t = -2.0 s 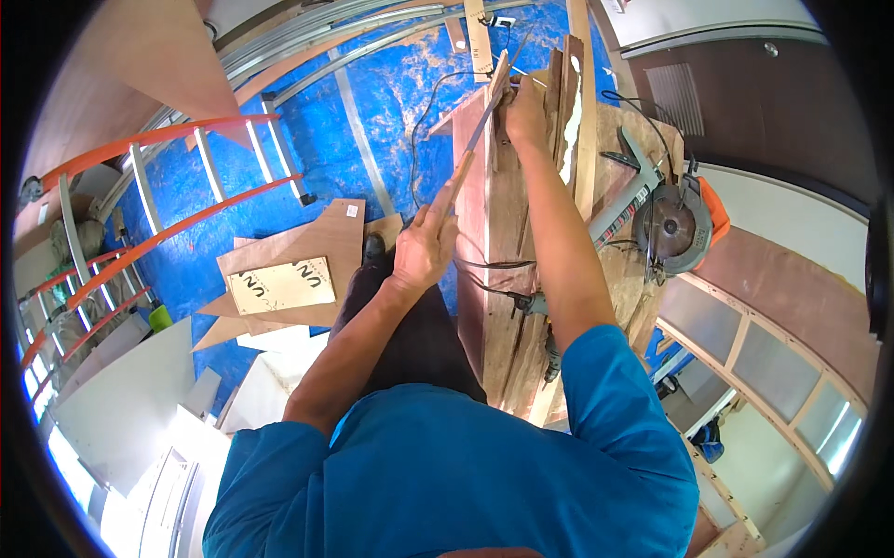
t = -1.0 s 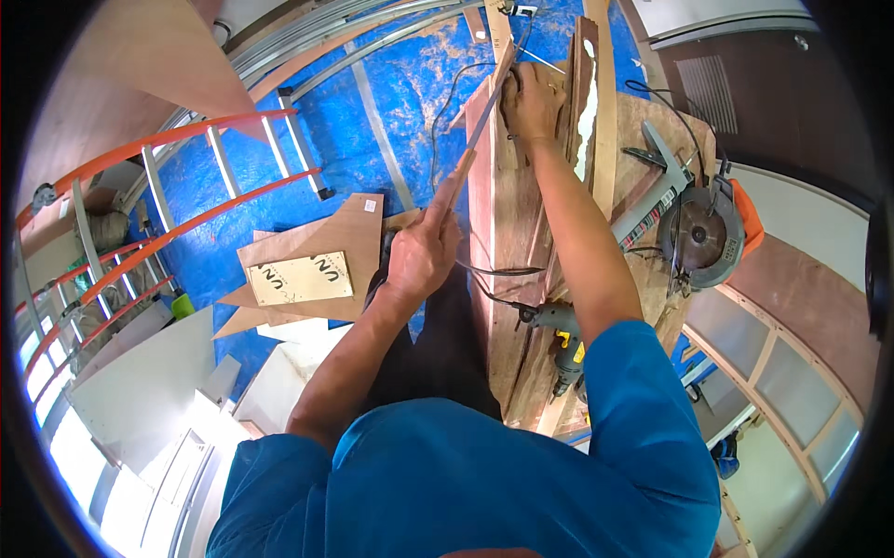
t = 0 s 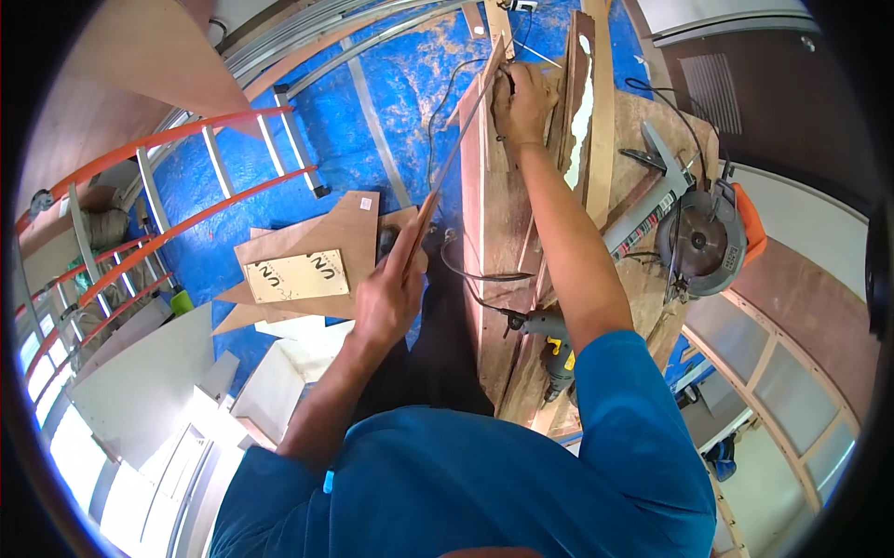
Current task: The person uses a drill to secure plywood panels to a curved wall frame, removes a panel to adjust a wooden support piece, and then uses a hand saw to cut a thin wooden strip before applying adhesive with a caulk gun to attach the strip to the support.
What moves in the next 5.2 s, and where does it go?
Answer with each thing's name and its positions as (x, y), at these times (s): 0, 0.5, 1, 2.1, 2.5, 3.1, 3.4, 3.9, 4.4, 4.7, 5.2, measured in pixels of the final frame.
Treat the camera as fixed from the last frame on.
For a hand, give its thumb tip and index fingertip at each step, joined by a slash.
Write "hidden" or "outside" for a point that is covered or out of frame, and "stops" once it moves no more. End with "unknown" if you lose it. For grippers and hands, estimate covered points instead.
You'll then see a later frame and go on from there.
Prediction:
hand saw with orange and black handle: (443, 174) (445, 176) (435, 188) (456, 146) (479, 94) (455, 148) (459, 133) (458, 137) (466, 108) (445, 157) (442, 126)
left hand: (416, 265)/(411, 221) (419, 260)/(417, 217) (422, 259)/(419, 212) (427, 239)/(430, 184) (453, 167)/(455, 122) (426, 236)/(433, 182) (421, 222)/(423, 180) (426, 228)/(428, 173) (430, 195)/(430, 141) (403, 271)/(407, 213) (428, 216)/(432, 155)
right hand: (500, 79)/(503, 74) (503, 79)/(504, 74) (505, 79)/(505, 74) (505, 76)/(511, 66) (500, 81)/(503, 70) (505, 79)/(509, 70) (508, 76)/(513, 61) (486, 119)/(508, 81) (491, 115)/(496, 88) stops

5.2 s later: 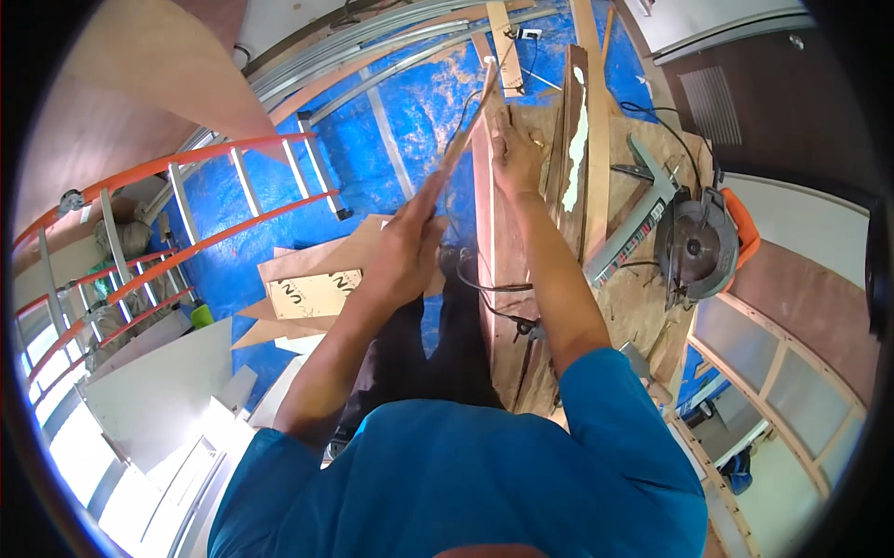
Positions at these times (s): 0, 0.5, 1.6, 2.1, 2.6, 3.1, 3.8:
hand saw with orange and black handle: (453, 153) (479, 137) (456, 162) (454, 177) (469, 163) (459, 186) (482, 127)
left hand: (442, 228)/(445, 178) (462, 222)/(461, 172) (414, 271)/(417, 225) (409, 280)/(408, 240) (436, 253)/(446, 200) (420, 279)/(432, 224) (456, 195)/(455, 147)

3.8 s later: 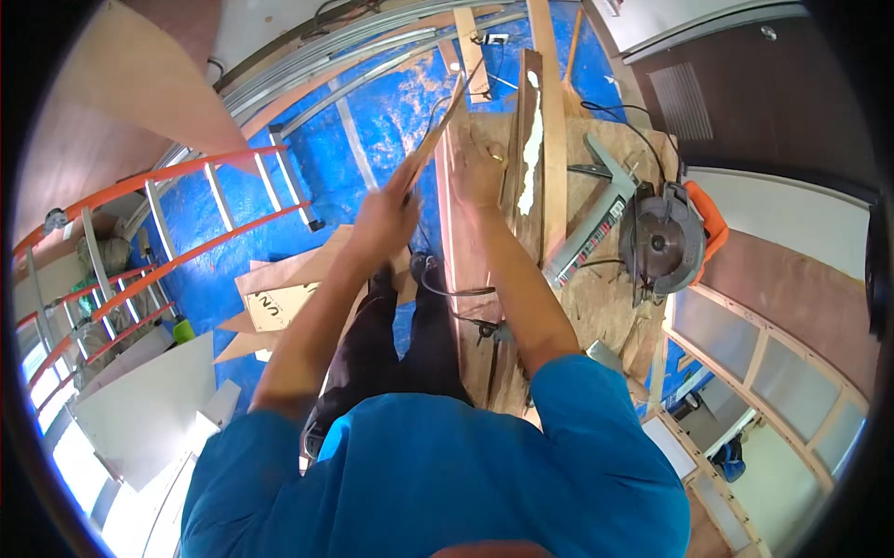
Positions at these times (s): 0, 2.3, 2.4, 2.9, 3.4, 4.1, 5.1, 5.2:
hand saw with orange and black handle: (436, 134) (412, 151) (410, 154) (429, 164) (401, 204) (396, 220) (393, 204) (369, 231)
small pointed plywood strip: (460, 114) (456, 118) (468, 117) (469, 125) (468, 122) (468, 121) (469, 130) (472, 129)
left hand: (413, 201)/(410, 154) (383, 239)/(397, 185) (394, 220)/(399, 169) (421, 224)/(423, 173) (369, 305)/(371, 251) (369, 306)/(368, 263) (370, 292)/(366, 248) (350, 324)/(341, 285)
right hand: (461, 154)/(461, 131) (463, 150)/(464, 129) (462, 154)/(461, 137) (474, 151)/(481, 128) (468, 151)/(471, 132) (475, 151)/(474, 128) stops

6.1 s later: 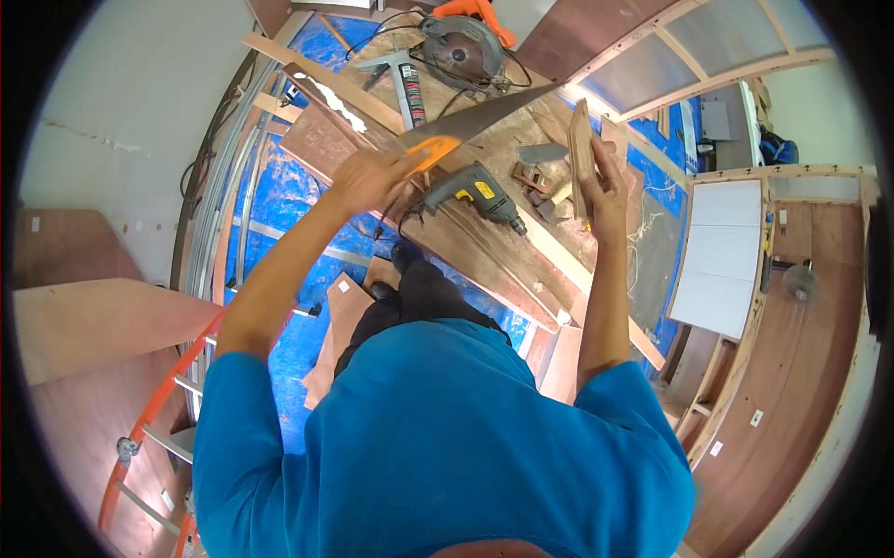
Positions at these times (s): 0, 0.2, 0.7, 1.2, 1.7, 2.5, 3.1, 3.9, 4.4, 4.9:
hand saw with orange and black handle: (464, 126) (513, 116) (505, 121) (497, 118) hidden hidden hidden hidden hidden hidden
small pointed plywood strip: (580, 153) (577, 204) (552, 180) (381, 169) (215, 163) (145, 183) (79, 141) hidden hidden hidden
left hand: (405, 181)/(426, 152) (467, 158)/(482, 136) (470, 143)/(468, 120) (365, 192)/(366, 178) (208, 184)/(213, 161) (148, 190)/(152, 185) (78, 133)/(78, 131) unknown
right hand: (582, 173)/(592, 143) (570, 226)/(587, 196) (545, 191)/(551, 158) (398, 166)/(382, 148) (228, 157)/(226, 141) (140, 170)/(139, 156) (73, 127)/(69, 117) unknown

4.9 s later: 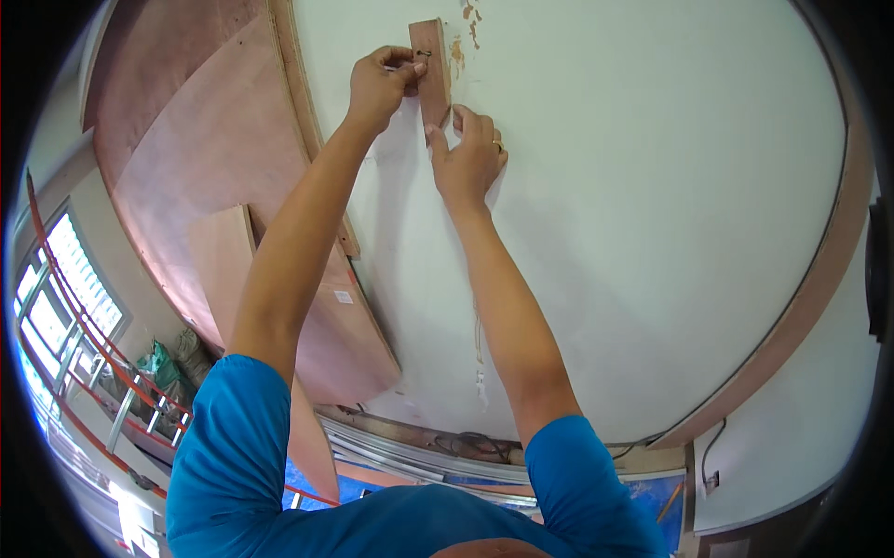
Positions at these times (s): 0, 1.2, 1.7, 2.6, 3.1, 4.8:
small pointed plywood strip: (432, 75) (430, 42) (429, 43) (429, 40) (436, 44) (518, 246)
left hand: (423, 63)/(415, 55) (421, 31)/(417, 26) (416, 33)/(413, 27) (415, 27)/(406, 23) (440, 34)/(420, 35) (520, 329)/(549, 307)
right hand: (433, 131)/(455, 112) (420, 113)/(453, 76) (420, 110)/(452, 72) (422, 109)/(448, 77) (430, 91)/(462, 62) outside

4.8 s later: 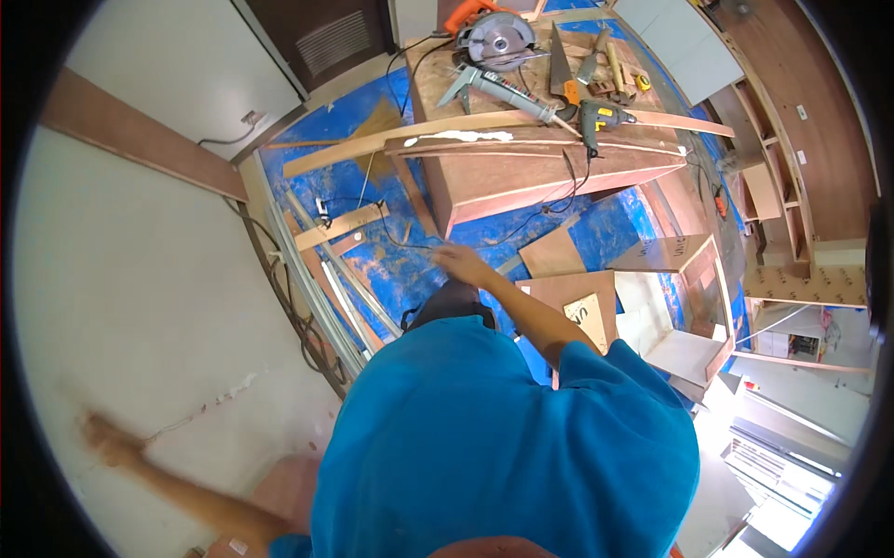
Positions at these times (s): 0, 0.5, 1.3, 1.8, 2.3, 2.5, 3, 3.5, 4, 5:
small pointed plywood strip: (92, 425) (502, 154) (566, 223) (550, 197) (531, 90) (499, 83) (485, 81) (486, 80) (494, 73) (513, 74)
gray caulk gun with adhesive tube: (503, 92) (503, 92) (508, 96) (512, 82) (366, 155) (357, 205) (362, 216) (379, 206) (372, 188) (368, 139)
left hand: (128, 397)/(115, 382) (474, 187)/(454, 158) (460, 90)/(453, 90) (436, 111)/(439, 113) (347, 266)/(351, 254) (343, 301)/(346, 299) (344, 306)/(347, 309) (350, 295)/(348, 289) (349, 282)/(348, 284) (351, 241)/(350, 238)
right hand: (434, 261)/(431, 260) (495, 140)/(485, 144) (561, 214)/(558, 213) (562, 176)/(549, 179) (545, 75)/(515, 77) (507, 65)/(485, 72) (488, 60)/(465, 69) (490, 62)/(466, 69) (499, 56)/(474, 61) (518, 56)/(488, 56)

